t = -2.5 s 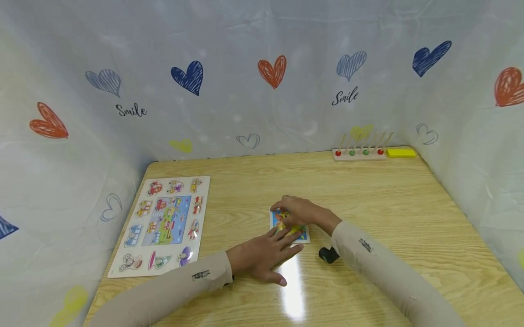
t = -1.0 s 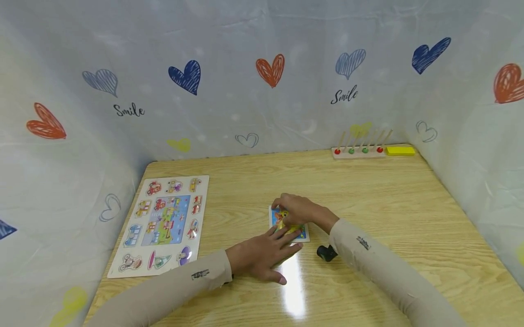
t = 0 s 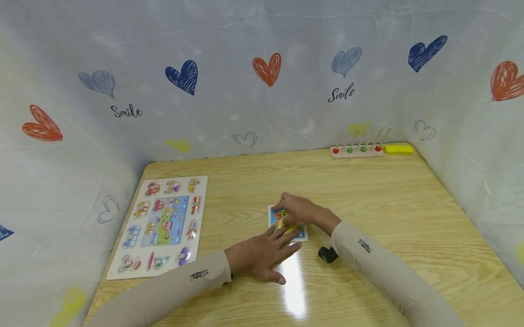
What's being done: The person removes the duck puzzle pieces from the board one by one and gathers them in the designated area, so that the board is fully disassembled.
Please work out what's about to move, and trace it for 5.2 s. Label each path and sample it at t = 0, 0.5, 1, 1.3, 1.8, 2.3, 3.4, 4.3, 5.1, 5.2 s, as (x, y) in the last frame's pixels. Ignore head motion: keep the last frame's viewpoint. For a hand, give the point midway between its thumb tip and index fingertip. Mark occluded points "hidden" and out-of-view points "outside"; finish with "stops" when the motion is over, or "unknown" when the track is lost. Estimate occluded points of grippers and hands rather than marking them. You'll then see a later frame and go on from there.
blue puzzle piece with orange duck beak: (276, 215) (276, 215) (276, 215) (276, 215) (276, 215) (276, 215) (276, 215) (277, 212) (281, 209) (283, 206)

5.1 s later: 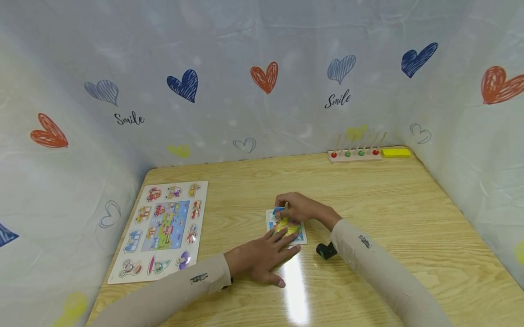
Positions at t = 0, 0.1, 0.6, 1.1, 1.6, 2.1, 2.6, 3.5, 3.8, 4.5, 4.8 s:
blue puzzle piece with orange duck beak: (279, 212) (281, 209) (294, 199) (303, 199) (309, 197) (313, 195) stops
right hand: (274, 215) (277, 212) (290, 204) (300, 200) (308, 197) (310, 194) (312, 193) (313, 195) (314, 192) (294, 203) (285, 213)

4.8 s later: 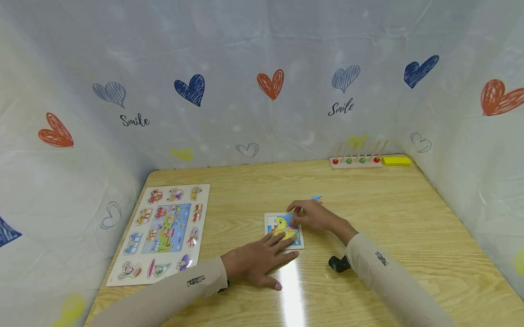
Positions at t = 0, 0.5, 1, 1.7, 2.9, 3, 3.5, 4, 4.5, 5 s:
puzzle piece with yellow duck head: (281, 222) (281, 222) (281, 222) (281, 222) (281, 220) (282, 220) (283, 218) (286, 214) (292, 215) (302, 215)
right hand: (287, 218) (280, 223) (278, 224) (277, 224) (275, 222) (275, 221) (278, 223) (279, 219) (287, 218) (297, 214)

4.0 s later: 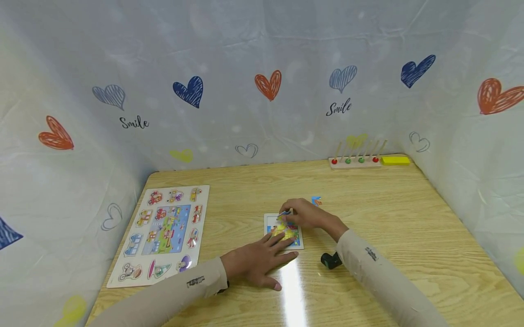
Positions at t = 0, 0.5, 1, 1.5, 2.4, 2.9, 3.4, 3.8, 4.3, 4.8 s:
puzzle piece with yellow duck head: (285, 214) (291, 215) (301, 216) (313, 214) (334, 199) stops
right hand: (278, 219) (287, 218) (296, 214) (309, 211) (332, 198) (329, 196) (329, 196) (333, 197) stops

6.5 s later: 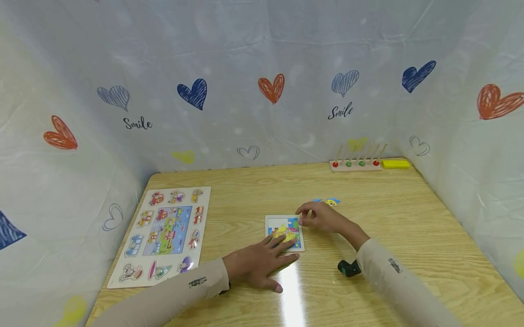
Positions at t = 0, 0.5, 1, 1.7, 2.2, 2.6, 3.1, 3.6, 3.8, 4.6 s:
blue puzzle piece with green and pink patches: (293, 223) (293, 223) (293, 223) (293, 223) (293, 223) (292, 222) (291, 224) (292, 225) (294, 224) (308, 219)
right hand: (296, 220) (291, 227) (289, 229) (290, 229) (288, 224) (289, 221) (288, 222) (290, 222) (291, 221) (306, 218)

